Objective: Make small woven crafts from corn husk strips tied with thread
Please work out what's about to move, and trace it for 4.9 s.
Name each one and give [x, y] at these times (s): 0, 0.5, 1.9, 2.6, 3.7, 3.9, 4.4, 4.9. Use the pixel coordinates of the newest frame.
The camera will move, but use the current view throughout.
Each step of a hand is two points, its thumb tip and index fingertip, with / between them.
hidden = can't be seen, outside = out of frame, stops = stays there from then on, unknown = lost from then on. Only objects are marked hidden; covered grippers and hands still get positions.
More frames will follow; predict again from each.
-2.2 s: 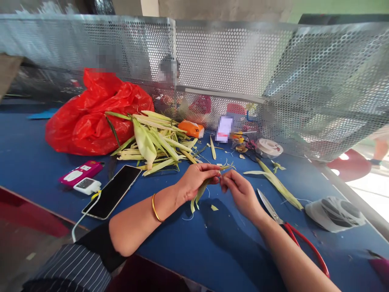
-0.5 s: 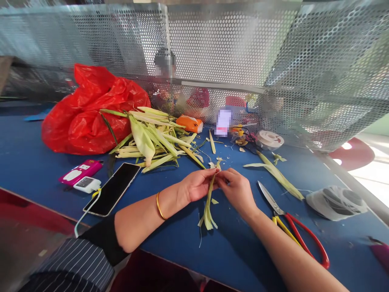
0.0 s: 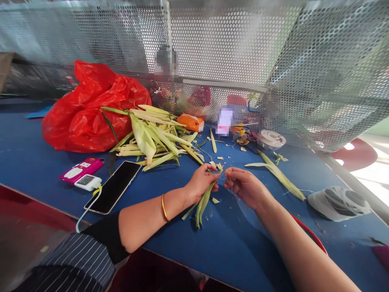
corn husk strip bundle tied with thread: [205, 196] [205, 197] [200, 207] [203, 201] [206, 203] [206, 202] [206, 201] [200, 193]
left hand: [221, 174]/[218, 171] [224, 176]/[222, 177] [228, 195]/[220, 194] [225, 180]/[219, 184] [222, 180]/[211, 180] [222, 179]/[211, 179] [221, 180]/[221, 183] [217, 180]/[218, 182]
right hand: [225, 172]/[227, 176] [228, 169]/[228, 171] [221, 177]/[221, 181] [222, 174]/[221, 176] [221, 180]/[222, 185] [221, 184]/[222, 188] [225, 179]/[218, 173] [222, 181]/[220, 184]

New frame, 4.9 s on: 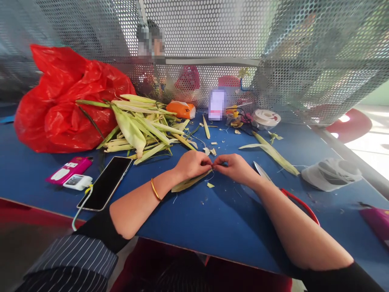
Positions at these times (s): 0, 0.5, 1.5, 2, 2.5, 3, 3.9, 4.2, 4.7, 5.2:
corn husk strip bundle tied with thread: [194, 181] [211, 163] [213, 160] [213, 159] [212, 161] [190, 185] [195, 180] [213, 189] [206, 185] [205, 185]
left hand: [210, 166]/[212, 168] [212, 161]/[213, 164] [213, 157]/[215, 159] [213, 157]/[215, 160] [213, 157]/[215, 160] [211, 158]/[213, 161] [209, 161]/[208, 165] stops
right hand: [215, 167]/[214, 170] [214, 163]/[210, 161] [216, 157]/[215, 159] [219, 154]/[217, 157] [216, 157]/[216, 159] [214, 158]/[215, 160] [212, 162]/[210, 163] [210, 164]/[208, 163] [213, 162]/[215, 164] [215, 159]/[216, 159]

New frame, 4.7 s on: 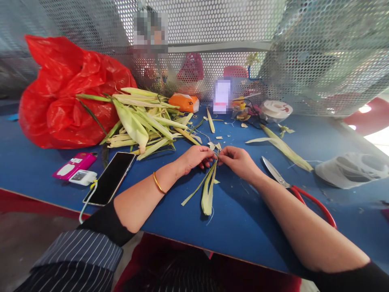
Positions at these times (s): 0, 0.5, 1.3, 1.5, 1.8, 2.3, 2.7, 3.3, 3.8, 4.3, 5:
left hand: [215, 154]/[215, 159] [215, 155]/[216, 160] [222, 158]/[214, 159] [218, 155]/[215, 156] [218, 154]/[214, 156] [220, 157]/[217, 159] [221, 155]/[217, 158] [224, 157]/[217, 158] [217, 160]/[221, 159] [224, 161]/[223, 162] [222, 155]/[219, 156]
right hand: [218, 157]/[220, 159] [220, 154]/[221, 154] [222, 156]/[225, 159] [226, 155]/[227, 159] [225, 148]/[228, 152] [224, 143]/[228, 151] [220, 148]/[224, 154] [218, 146]/[225, 155] [222, 145]/[227, 153] [222, 149]/[221, 147] [223, 155]/[224, 159]

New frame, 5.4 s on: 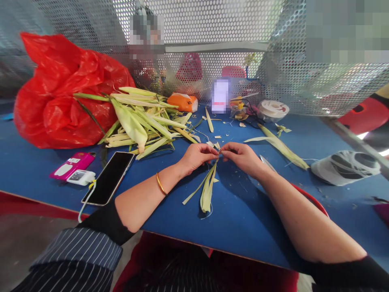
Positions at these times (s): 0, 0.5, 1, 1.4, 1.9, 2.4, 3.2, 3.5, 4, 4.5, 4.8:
corn husk strip bundle tied with thread: [209, 181] [207, 181] [208, 182] [208, 182] [207, 181] [207, 180] [206, 179] [206, 182] [205, 176] [204, 177] [201, 175]
left hand: [219, 157]/[218, 156] [214, 154]/[217, 154] [214, 154]/[216, 154] [213, 152]/[213, 154] [208, 150]/[206, 156] [214, 147]/[207, 151] [216, 153]/[213, 157] [221, 160]/[219, 161] [220, 152]/[218, 153] [221, 152]/[218, 154] [218, 150]/[216, 151]
right hand: [220, 154]/[220, 157] [217, 158]/[213, 155] [217, 157]/[217, 159] [223, 165]/[224, 167] [219, 159]/[221, 162] [218, 159]/[223, 161] [220, 154]/[222, 158] [219, 154]/[216, 151] [220, 152]/[221, 154] [217, 155]/[216, 154] [220, 151]/[222, 154]

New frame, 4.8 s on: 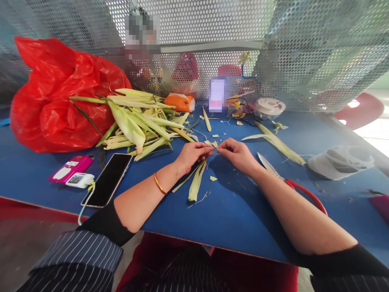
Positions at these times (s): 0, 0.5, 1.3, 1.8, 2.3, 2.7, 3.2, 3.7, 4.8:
corn husk strip bundle tied with thread: [199, 174] [199, 176] [210, 158] [193, 177] [195, 173] [197, 171] [200, 173] [199, 172] [196, 146]
left hand: [215, 149]/[214, 150] [218, 157]/[216, 155] [211, 151]/[212, 153] [215, 151]/[210, 156] [210, 150]/[210, 155] [205, 148]/[205, 153] [210, 147]/[208, 151] [212, 146]/[210, 150] [207, 141]/[205, 141]
right hand: [218, 149]/[220, 153] [215, 156]/[211, 147] [213, 154]/[211, 150] [214, 153]/[214, 154] [220, 144]/[224, 149] [217, 152]/[222, 156] [215, 157]/[212, 155] [213, 153]/[212, 155] [267, 177]/[264, 170]

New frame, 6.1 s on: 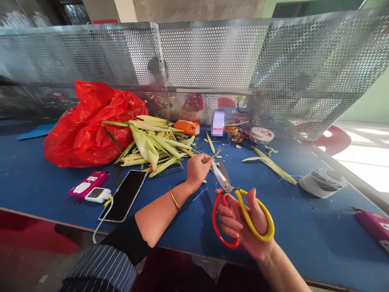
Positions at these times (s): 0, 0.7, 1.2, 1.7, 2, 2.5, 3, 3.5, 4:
corn husk strip bundle tied with thread: [207, 160] [207, 159] [208, 160] [208, 160] [207, 160] [208, 161] [209, 161] [206, 166] [215, 184]
scissors with red and yellow handles: [233, 200] [234, 199] [234, 198] [233, 198] [234, 198] [234, 196] [234, 200] [276, 202] [299, 204]
left hand: [212, 159]/[212, 161] [212, 158]/[211, 160] [213, 159]/[213, 162] [212, 158]/[213, 161] [212, 159]/[214, 161] [212, 160]/[214, 162] [213, 160]/[214, 161] [216, 148]/[210, 153] [227, 169]/[226, 165]
right hand: [250, 186]/[221, 193] [248, 186]/[220, 192] [247, 185]/[220, 190] [247, 186]/[219, 190] [247, 186]/[219, 191] [244, 185]/[219, 188] [238, 188]/[218, 192] [277, 206]/[276, 197] [234, 168]/[227, 167]

